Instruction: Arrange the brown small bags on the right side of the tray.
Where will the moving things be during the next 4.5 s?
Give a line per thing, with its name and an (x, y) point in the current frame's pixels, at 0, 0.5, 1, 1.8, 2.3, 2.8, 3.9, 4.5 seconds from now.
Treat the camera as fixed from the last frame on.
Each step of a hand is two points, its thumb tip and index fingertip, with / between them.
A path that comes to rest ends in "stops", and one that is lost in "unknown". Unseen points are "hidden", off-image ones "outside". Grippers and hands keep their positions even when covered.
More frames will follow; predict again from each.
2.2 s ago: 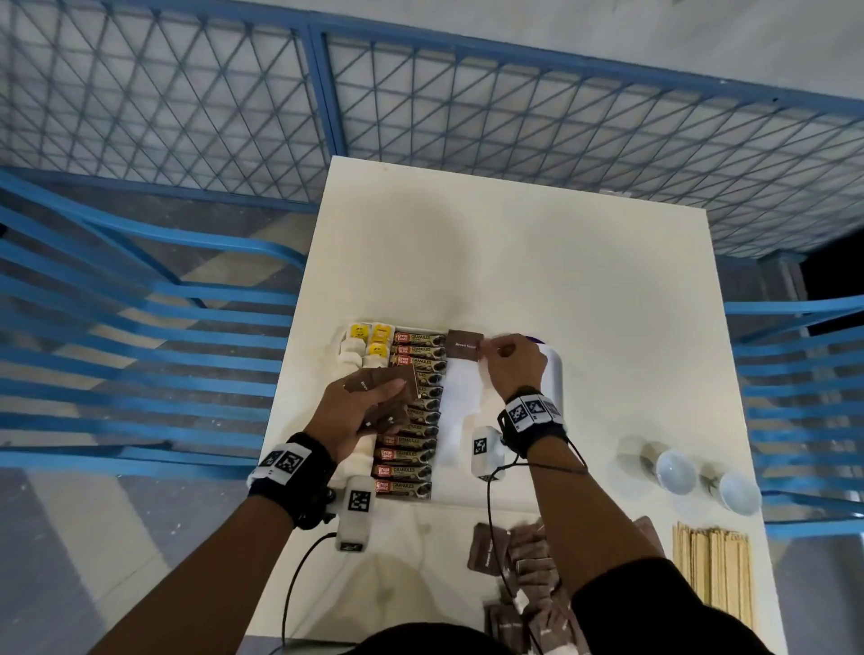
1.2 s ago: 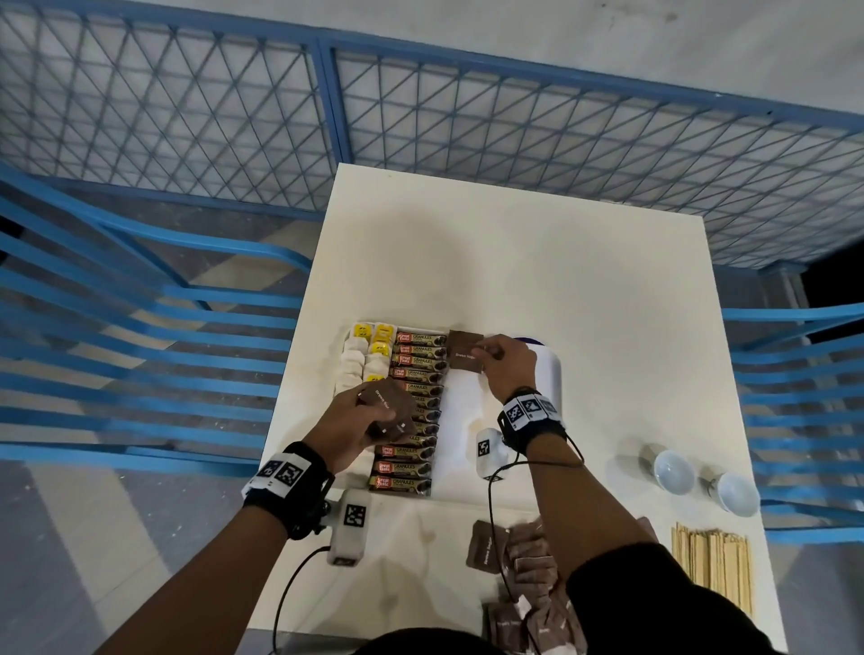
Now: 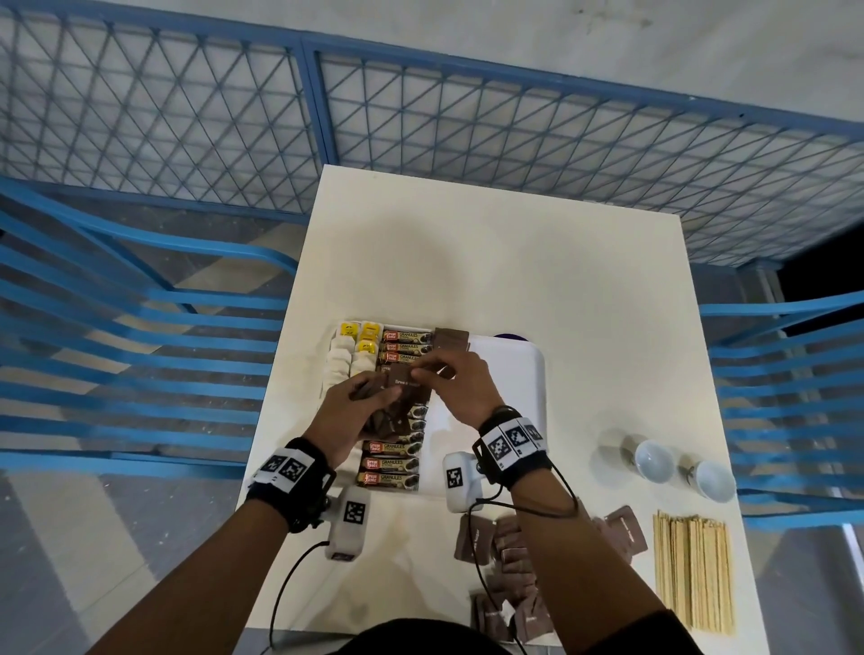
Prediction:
brown sachet: (406, 378) (450, 355) (450, 355) (448, 357) (449, 353) (449, 353) hidden hidden
brown sachet: hidden hidden hidden hidden (391, 380) (399, 380) (449, 366) (449, 362)
left hand: (398, 391)/(395, 382) (383, 403)/(388, 390) (379, 400)/(387, 385) (381, 398)/(387, 378) (389, 373)/(388, 380) (387, 366)/(393, 369) (382, 402)/(390, 387) (389, 400)/(387, 395)
right hand: (417, 371)/(415, 366) (458, 357)/(465, 356) (456, 356)/(468, 351) (458, 349)/(466, 352) (402, 378)/(411, 374) (413, 363)/(415, 364) (457, 367)/(467, 363) (416, 379)/(418, 374)

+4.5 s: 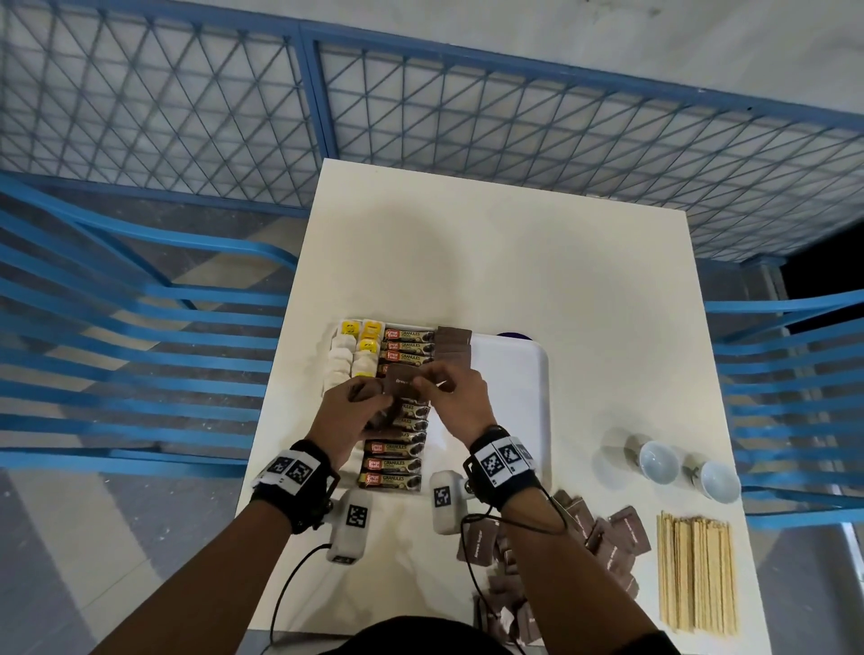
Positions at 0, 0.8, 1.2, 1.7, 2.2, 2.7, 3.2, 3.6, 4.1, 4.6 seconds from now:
brown sachet: (401, 380) (410, 379) (452, 375) (449, 374) (450, 370) (450, 370) hidden hidden hidden hidden
brown sachet: hidden hidden hidden hidden (392, 388) (402, 384) (448, 384) (448, 382) (449, 375) (449, 375)
brown sachet: hidden hidden hidden hidden hidden hidden hidden hidden (392, 398) (413, 391)
left hand: (391, 401)/(389, 395) (393, 387)/(393, 387) (386, 413)/(394, 396) (389, 405)/(394, 398) (396, 398)/(397, 392) (394, 394)/(397, 395) (382, 417)/(390, 403) (387, 418)/(394, 405) (397, 409)/(401, 395) (393, 408)/(393, 400)
right hand: (419, 380)/(420, 374) (420, 388)/(427, 381) (458, 382)/(465, 380) (454, 377)/(470, 377) (407, 393)/(412, 390) (408, 391)/(416, 387) (456, 389)/(464, 387) (452, 386)/(469, 383) (408, 396)/(416, 393) (421, 396)/(430, 393)

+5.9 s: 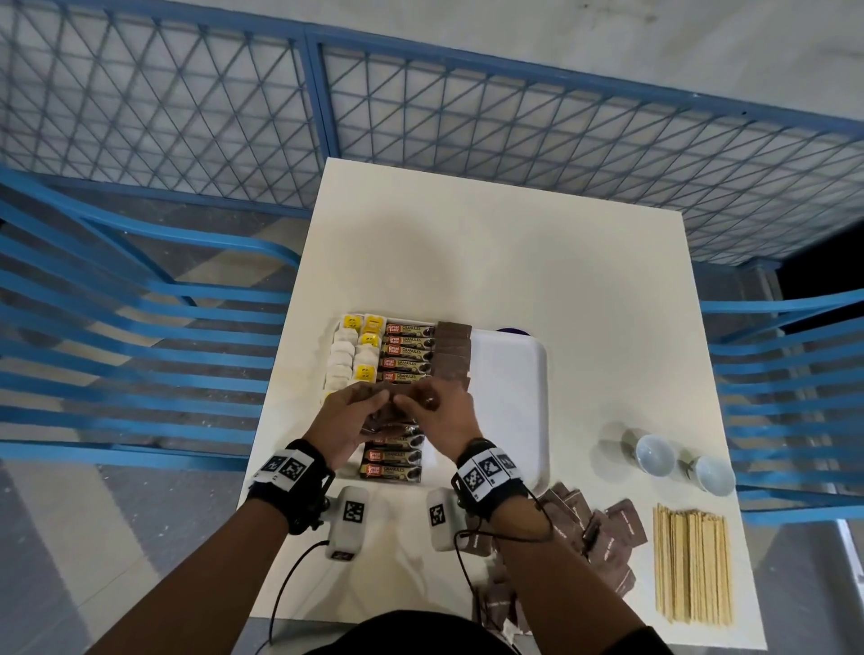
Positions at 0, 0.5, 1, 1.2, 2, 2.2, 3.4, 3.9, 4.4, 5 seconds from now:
brown sachet: (393, 397) (396, 398) (405, 390) (424, 392) (446, 391) (446, 393) hidden hidden hidden hidden
brown sachet: hidden hidden hidden hidden hidden hidden (417, 408) (452, 404) (447, 400) hidden
left hand: (387, 397)/(396, 394) (386, 385)/(388, 392) (391, 411)/(390, 402) (391, 413)/(391, 405) (383, 409)/(386, 404) (377, 421)/(386, 405) (405, 424)/(405, 417) (380, 437)/(394, 421) (383, 428)/(392, 415) (398, 427)/(391, 413)
right hand: (402, 397)/(409, 391) (412, 388)/(412, 387) (413, 394)/(416, 390) (431, 398)/(441, 395) (452, 398)/(465, 384) (449, 398)/(467, 386) (433, 404)/(437, 401) (455, 413)/(466, 408) (449, 404)/(466, 400) (404, 412)/(417, 401)

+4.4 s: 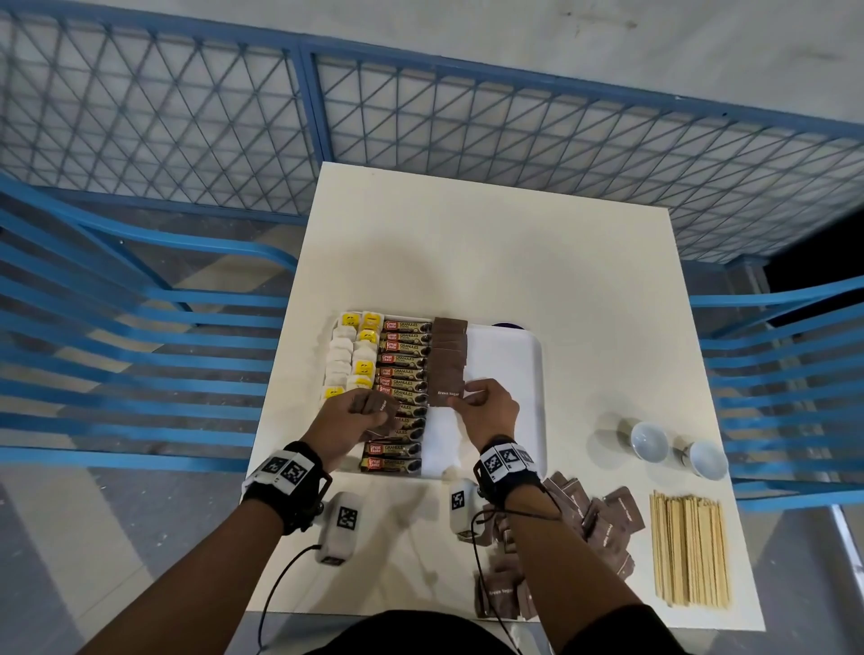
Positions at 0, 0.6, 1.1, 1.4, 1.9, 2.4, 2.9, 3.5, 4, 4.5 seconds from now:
brown sachet: hidden (390, 404) (404, 409) (410, 418) (447, 402) (445, 402) hidden hidden hidden hidden
brown sachet: hidden hidden hidden hidden hidden hidden (390, 410) (403, 415) (423, 412) (446, 410)
left hand: (383, 421)/(391, 408) (397, 418)/(390, 405) (396, 405)/(400, 405) (399, 434)/(402, 418) (378, 428)/(387, 411) (374, 428)/(385, 412) (389, 429)/(385, 411) (390, 410)/(394, 413) (387, 430)/(393, 428) (383, 430)/(389, 428)
right hand: (447, 397)/(464, 392) (404, 404)/(415, 393) (415, 389)/(412, 394) (419, 419)/(424, 419) (450, 405)/(462, 401) (451, 402)/(465, 398) (410, 404)/(421, 400) (417, 402)/(414, 405) (428, 420)/(434, 416) (452, 415)/(463, 412)

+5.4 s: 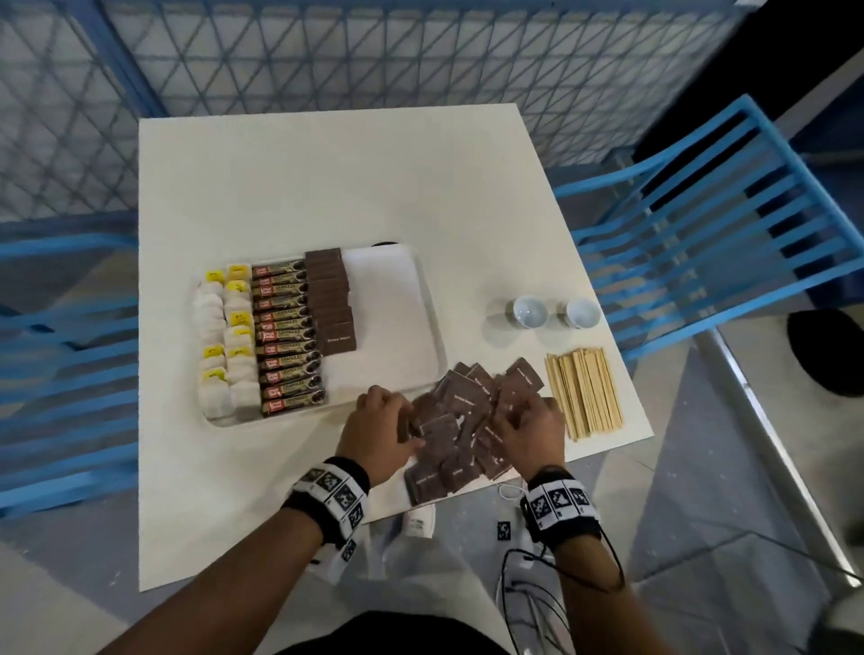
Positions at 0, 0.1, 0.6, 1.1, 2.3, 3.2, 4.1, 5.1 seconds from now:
pile of brown sachets: (467, 421) (470, 425) (479, 417) (474, 409) (484, 388) stops
handful of brown sachets: hidden hidden hidden hidden (422, 387) (322, 350) (309, 357) (256, 389)
left hand: (425, 446)/(410, 416) (424, 441)/(412, 411) (463, 488)/(427, 446) (422, 463)/(425, 443) (419, 390)/(414, 377) (322, 333)/(342, 329) (329, 352)/(322, 329) (270, 386)/(268, 365)
right hand: (495, 419)/(510, 406) (494, 437)/(528, 414) (491, 450)/(534, 424) (487, 437)/(499, 422) (430, 382)/(442, 360) (321, 350)/(338, 328) (345, 330)/(348, 328) (341, 344)/(353, 337)

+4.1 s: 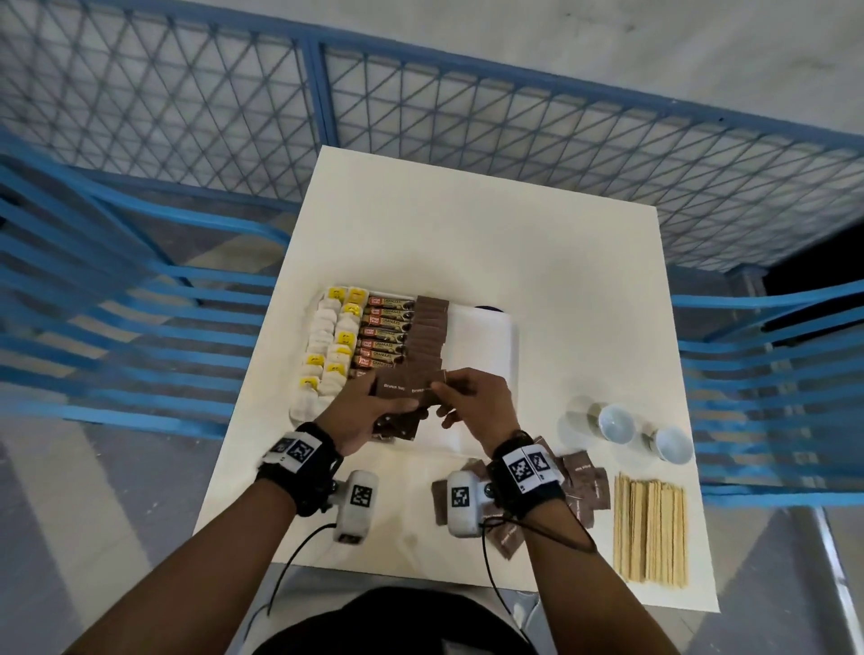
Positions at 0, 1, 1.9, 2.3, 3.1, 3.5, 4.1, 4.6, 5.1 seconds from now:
handful of brown sachets: (398, 401) (343, 411) (360, 413) (367, 406) (355, 399) (355, 398) (362, 400) (350, 407) (345, 409)
brown sachet: hidden hidden (366, 391) (387, 377) (417, 395) (415, 396) (414, 397) hidden hidden
brown sachet: hidden hidden hidden hidden hidden hidden hidden (370, 386) (417, 403)
left hand: (418, 405)/(416, 378) (355, 414)/(358, 393) (380, 406)/(381, 386) (384, 393)/(387, 378) (363, 389)/(365, 377) (363, 388)/(365, 378) (366, 400)/(372, 381) (360, 372)/(367, 366) (346, 411)/(356, 391)
right hand: (437, 387)/(440, 386) (424, 392)/(436, 389) (375, 388)/(387, 382) (400, 371)/(401, 365) (421, 394)/(432, 394) (417, 401)/(438, 399) (424, 383)/(433, 384) (378, 384)/(387, 377) (416, 406)/(428, 398)

